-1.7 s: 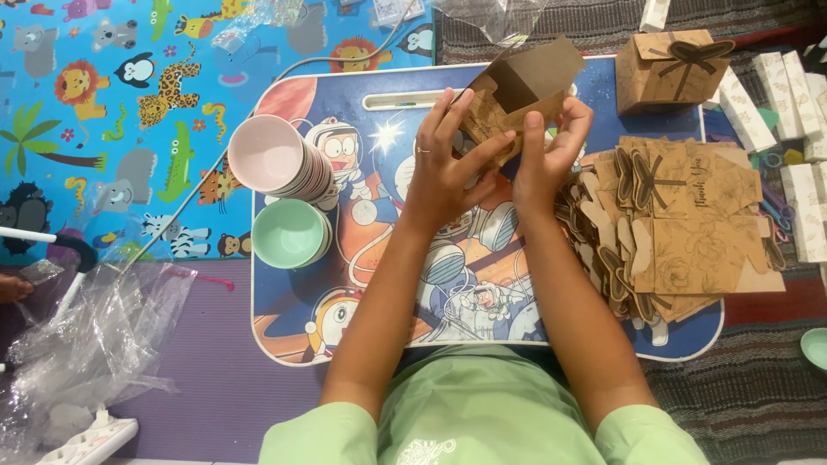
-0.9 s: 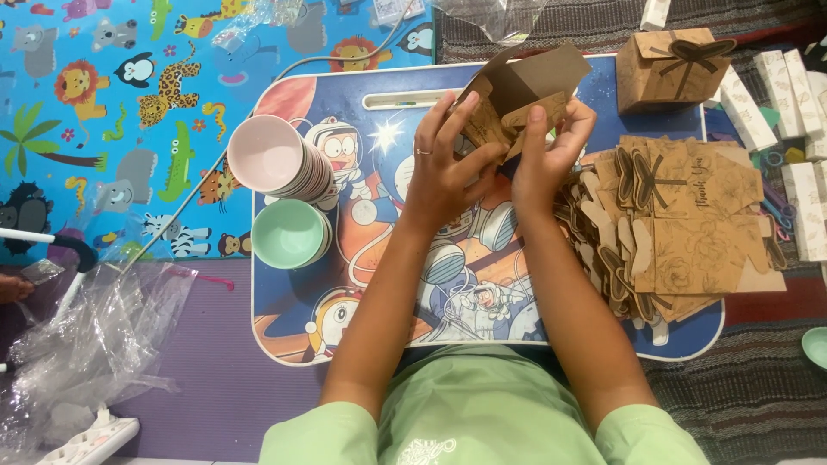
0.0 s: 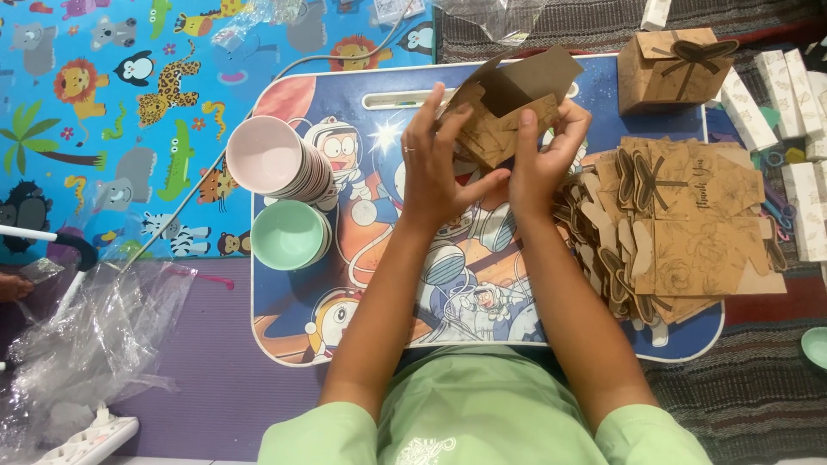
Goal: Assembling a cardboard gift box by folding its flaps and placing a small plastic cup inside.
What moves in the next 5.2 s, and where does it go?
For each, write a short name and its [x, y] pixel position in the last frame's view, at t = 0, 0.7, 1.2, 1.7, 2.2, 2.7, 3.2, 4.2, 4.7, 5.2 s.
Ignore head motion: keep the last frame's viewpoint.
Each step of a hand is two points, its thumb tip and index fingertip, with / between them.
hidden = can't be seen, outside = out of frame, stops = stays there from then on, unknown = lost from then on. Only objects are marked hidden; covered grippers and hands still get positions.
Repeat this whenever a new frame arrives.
brown cardboard gift box: [508, 108] [494, 111] [495, 113] [499, 111] [493, 111] [484, 108] [481, 109] [492, 90] stops
left hand: [507, 168]/[472, 110] [494, 148]/[484, 108] [491, 149]/[483, 122] [491, 151]/[485, 130] [474, 144]/[482, 133] [474, 142]/[481, 132] [470, 141]/[478, 133] [482, 141]/[441, 94] [488, 146]/[450, 94] [476, 143]/[469, 107]
right hand: [532, 113]/[550, 116] [516, 117]/[537, 118] [519, 117]/[538, 122] [522, 116]/[541, 121] [513, 119]/[534, 121] [511, 118]/[515, 114] [509, 119]/[510, 114] [533, 114]/[540, 85] [532, 116]/[534, 87] [539, 118]/[550, 91]

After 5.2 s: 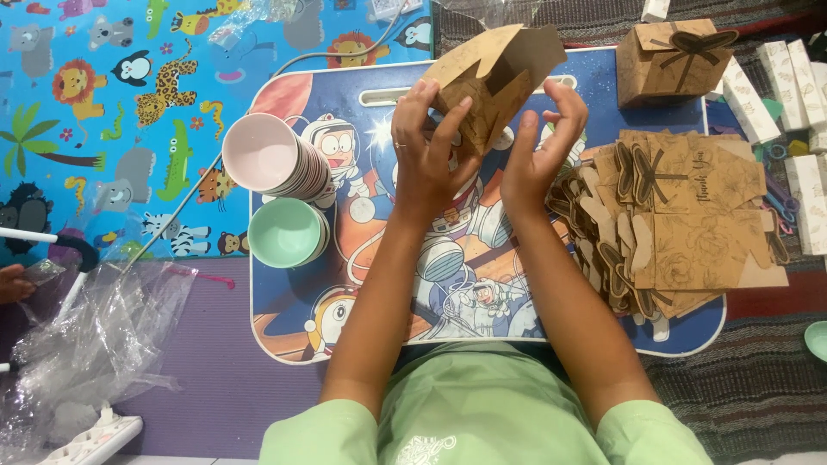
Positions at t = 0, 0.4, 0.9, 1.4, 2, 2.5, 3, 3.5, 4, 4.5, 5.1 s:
brown cardboard gift box: [486, 85] [471, 82] [467, 79] [464, 76] [474, 81] [475, 81] [478, 82] [472, 74] [481, 82] stops
left hand: [473, 139]/[465, 103] [468, 122]/[479, 110] [475, 128]/[499, 119] [477, 130]/[506, 118] [484, 132]/[517, 122] [482, 135]/[518, 125] [489, 134]/[519, 123] [473, 126]/[501, 106] [483, 134]/[509, 113] [479, 128]/[496, 110] [477, 125]/[492, 111]
right hand: [536, 114]/[546, 86] [537, 114]/[524, 105] [557, 109]/[529, 101] [555, 106]/[528, 98] [568, 100]/[534, 92] [558, 98]/[531, 92] [552, 94]/[535, 90] [528, 98]/[523, 100] [551, 87]/[546, 77] [530, 93]/[537, 88] [530, 96]/[537, 98]

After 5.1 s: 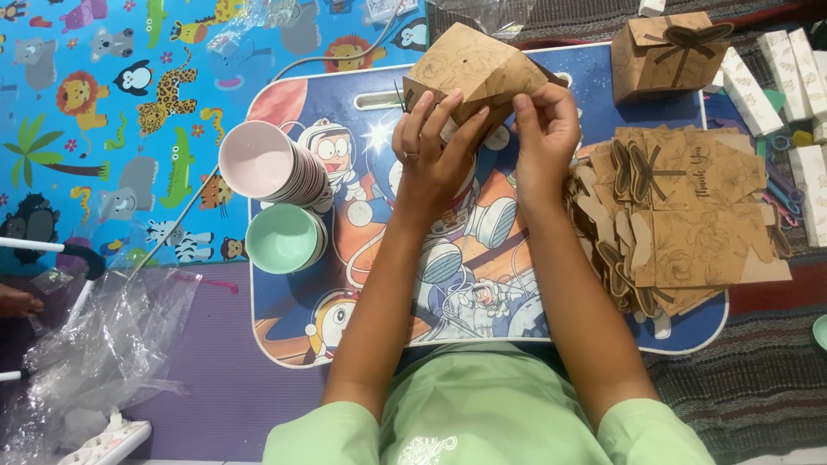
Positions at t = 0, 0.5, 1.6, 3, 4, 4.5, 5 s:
brown cardboard gift box: [472, 78] [466, 73] [458, 72] [481, 103] stops
left hand: [469, 127]/[483, 113] [468, 131]/[483, 110] [461, 119]/[465, 105] [475, 158]/[465, 113] [475, 160]/[469, 114] [481, 162]/[479, 118] [488, 162]/[480, 119]
right hand: [520, 96]/[528, 98] [508, 100]/[515, 101] [491, 115]/[498, 79] [532, 105]/[541, 68] [519, 106]/[527, 68] [532, 107]/[531, 82] [523, 104]/[527, 72]

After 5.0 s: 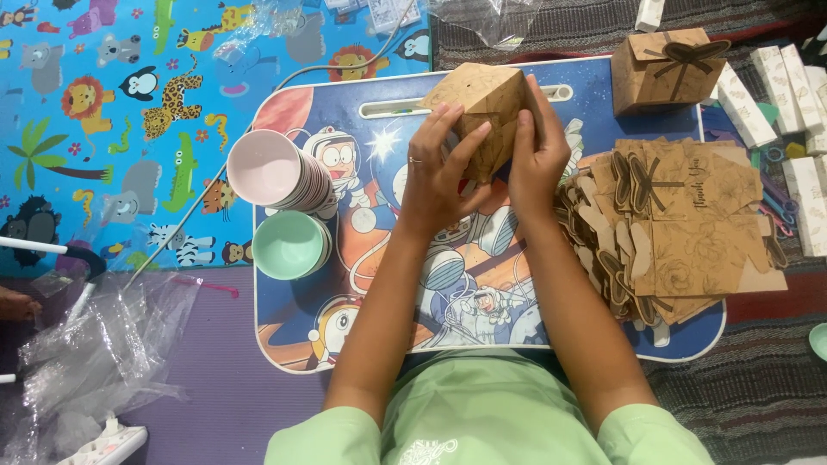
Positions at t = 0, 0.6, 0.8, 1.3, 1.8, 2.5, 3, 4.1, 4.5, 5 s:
left hand: [492, 169]/[485, 128] [486, 167]/[481, 127] [480, 168]/[476, 125] [477, 164]/[468, 119] [475, 165]/[467, 119] [476, 165]/[469, 121] [478, 165]/[475, 125] [470, 166]/[465, 122] stops
right hand: [527, 114]/[531, 82] [513, 118]/[524, 81] [508, 122]/[518, 81] [503, 129]/[504, 84] [495, 134]/[499, 105] [500, 131]/[511, 105] [506, 127]/[520, 105] [505, 137]/[502, 104] [503, 134]/[504, 103] [501, 133]/[499, 110]

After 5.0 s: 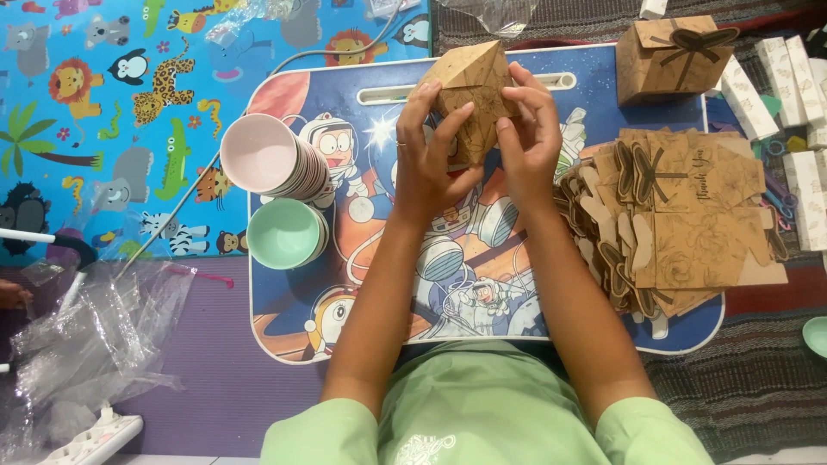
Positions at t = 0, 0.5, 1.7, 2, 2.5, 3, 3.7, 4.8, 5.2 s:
brown cardboard gift box: [467, 98] [467, 98] [448, 78] [451, 80] [459, 82] [464, 71] [462, 100] [462, 70] [460, 64]
left hand: [474, 153]/[467, 109] [472, 154]/[464, 107] [466, 134]/[410, 95] [467, 134]/[426, 98] [479, 140]/[418, 102] [451, 135]/[421, 88] [436, 116]/[411, 88] [432, 117]/[417, 78] [426, 122]/[416, 82]
right hand: [504, 120]/[503, 95] [505, 118]/[494, 94] [477, 129]/[482, 83] [467, 140]/[480, 93] [457, 148]/[521, 73] [487, 126]/[513, 73] [496, 110]/[504, 94] stops

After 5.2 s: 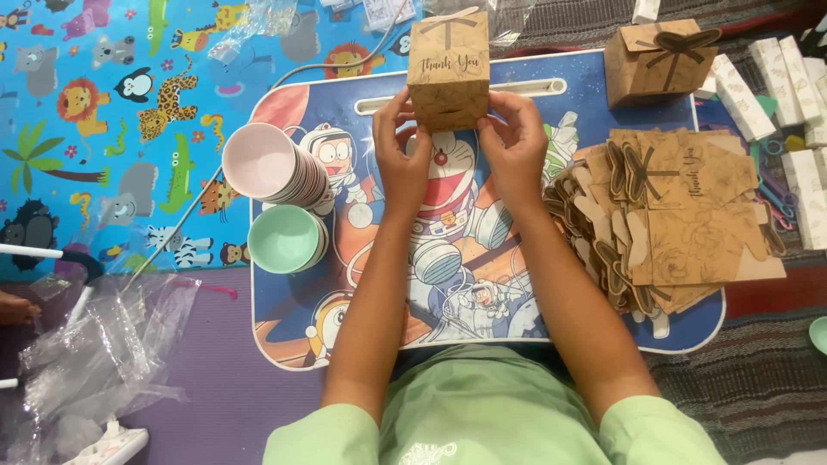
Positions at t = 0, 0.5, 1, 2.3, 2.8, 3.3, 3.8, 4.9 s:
left hand: [419, 129]/[407, 91] [416, 123]/[411, 99] stops

